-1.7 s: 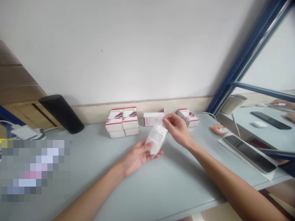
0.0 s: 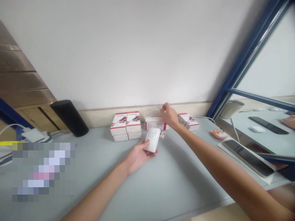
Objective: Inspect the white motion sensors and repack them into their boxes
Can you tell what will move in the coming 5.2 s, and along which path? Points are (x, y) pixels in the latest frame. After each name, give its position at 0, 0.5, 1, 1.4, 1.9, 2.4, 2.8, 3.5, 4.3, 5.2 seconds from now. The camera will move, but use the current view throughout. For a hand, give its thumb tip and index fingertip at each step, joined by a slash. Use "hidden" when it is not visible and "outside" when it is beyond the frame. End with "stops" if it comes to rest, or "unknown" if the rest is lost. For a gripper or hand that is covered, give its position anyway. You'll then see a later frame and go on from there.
white motion sensor: (152, 140) (150, 140) (147, 143) (150, 149) (153, 155) (153, 155) (154, 156) (154, 160) (150, 151) (147, 147)
left hand: (150, 140)/(153, 139) (149, 142)/(153, 139) (147, 144)/(152, 138) (145, 143)/(155, 142) (149, 150)/(154, 148) (149, 148)/(156, 153) (150, 149)/(158, 155) (150, 153)/(159, 154) (146, 146)/(156, 147) (142, 145)/(151, 143)
right hand: (162, 110)/(162, 109) (150, 117)/(150, 119) (155, 118)/(152, 121) (154, 132)/(158, 140) (174, 115)/(173, 117) (188, 107)/(187, 110) (191, 105)/(192, 110) (188, 108)/(188, 113) (169, 121)/(171, 126) (163, 133)/(157, 131)

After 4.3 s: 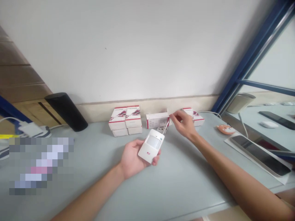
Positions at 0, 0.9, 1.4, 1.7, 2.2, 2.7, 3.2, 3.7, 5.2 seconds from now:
white motion sensor: (151, 147) (148, 142) (148, 143) (147, 144) (149, 142) (148, 141) (147, 138) (148, 141) (143, 136)
clear plastic bag: hidden hidden hidden hidden (163, 120) (162, 120) (155, 118) (157, 115) (150, 124)
left hand: (146, 142)/(157, 143) (142, 140)/(152, 139) (143, 141)/(152, 139) (142, 141)/(152, 139) (142, 139)/(152, 137) (142, 139)/(149, 131) (143, 139)/(146, 128) (148, 144)/(148, 131) (142, 136)/(143, 129)
right hand: (172, 115)/(174, 121) (165, 127)/(158, 126) (146, 108)/(148, 116) (147, 107)/(148, 112) (173, 119)/(167, 121) (169, 124)/(163, 129) (157, 131)/(153, 127) (156, 131)/(154, 131) (152, 138)/(145, 135)

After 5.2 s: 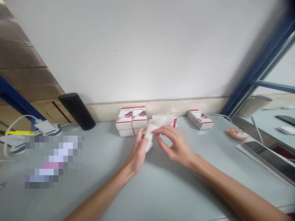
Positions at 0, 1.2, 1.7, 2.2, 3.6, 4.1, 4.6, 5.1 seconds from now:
white motion sensor: (150, 136) (155, 134) (156, 136) (156, 137) (140, 125) (138, 125) (143, 128) (153, 126)
clear plastic bag: (158, 125) (158, 121) (157, 130) (156, 135) (144, 126) (143, 126) (146, 128) (154, 126)
left hand: (149, 136)/(150, 130) (152, 132)/(154, 130) (156, 141)/(153, 129) (158, 142)/(156, 131) (139, 122)/(138, 119) (138, 122)/(137, 118) (144, 125)/(144, 121) (154, 138)/(139, 115)
right hand: (160, 139)/(153, 135) (159, 134)/(157, 132) (163, 146)/(161, 142) (159, 147)/(157, 143) (158, 133)/(160, 130) (156, 135)/(159, 138) (158, 132)/(158, 127) (166, 129)/(164, 124)

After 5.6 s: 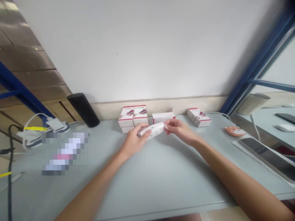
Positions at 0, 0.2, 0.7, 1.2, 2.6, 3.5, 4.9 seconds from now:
white motion sensor: (153, 131) (153, 135) (153, 125) (147, 132) (167, 112) (148, 128) hidden
clear plastic bag: (154, 131) (153, 136) (154, 125) (149, 132) (168, 111) (148, 127) hidden
red and white sensor box: (164, 118) (164, 118) (164, 118) (164, 118) (162, 132) (145, 129) (151, 133)
small white mounting bracket: hidden hidden hidden hidden hidden (171, 129) (156, 132)
left hand: (151, 130)/(149, 128) (149, 127)/(151, 131) (148, 130)/(154, 129) (140, 122)/(143, 135) (160, 120)/(154, 107) (148, 138)/(137, 127) (155, 143)/(151, 139)
right hand: (164, 126)/(165, 129) (163, 125)/(165, 131) (162, 126)/(164, 128) (158, 135)/(160, 134) (171, 120)/(167, 110) (168, 132)/(166, 129) (166, 130)/(157, 128)

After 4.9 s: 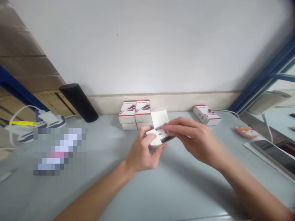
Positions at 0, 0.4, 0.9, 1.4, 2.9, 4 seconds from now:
red and white sensor box: (157, 135) (159, 133) (158, 135) (156, 133) (161, 137) (122, 104)
left hand: (161, 145)/(158, 142) (160, 143)/(158, 137) (164, 143)/(158, 143) (160, 140)/(154, 137) (157, 140)/(155, 129) unknown
right hand: (175, 131)/(164, 129) (173, 127)/(168, 127) (173, 129)/(166, 125) (172, 130)/(162, 121) (165, 141)/(165, 135) (121, 114)/(117, 107)

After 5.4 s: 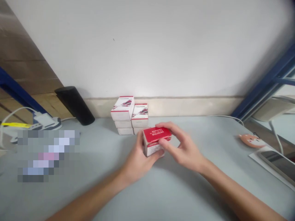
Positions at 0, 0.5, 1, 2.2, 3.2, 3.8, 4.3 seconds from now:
red and white sensor box: (156, 141) (166, 148) (159, 152) (150, 134) (150, 135) (147, 134) (149, 137)
small white mounting bracket: hidden hidden (162, 155) (171, 133) hidden (169, 134) hidden
left hand: (161, 149)/(153, 132) (164, 162)/(155, 135) (158, 154)/(159, 155) (146, 140)/(152, 138) (147, 140)/(153, 136) (148, 139)/(148, 131) (146, 140)/(156, 139)
right hand: (161, 140)/(157, 126) (175, 123)/(172, 132) (173, 146)/(165, 141) (172, 131)/(171, 131) (164, 137)/(161, 139) (180, 129)/(180, 131) (164, 135)/(160, 136)

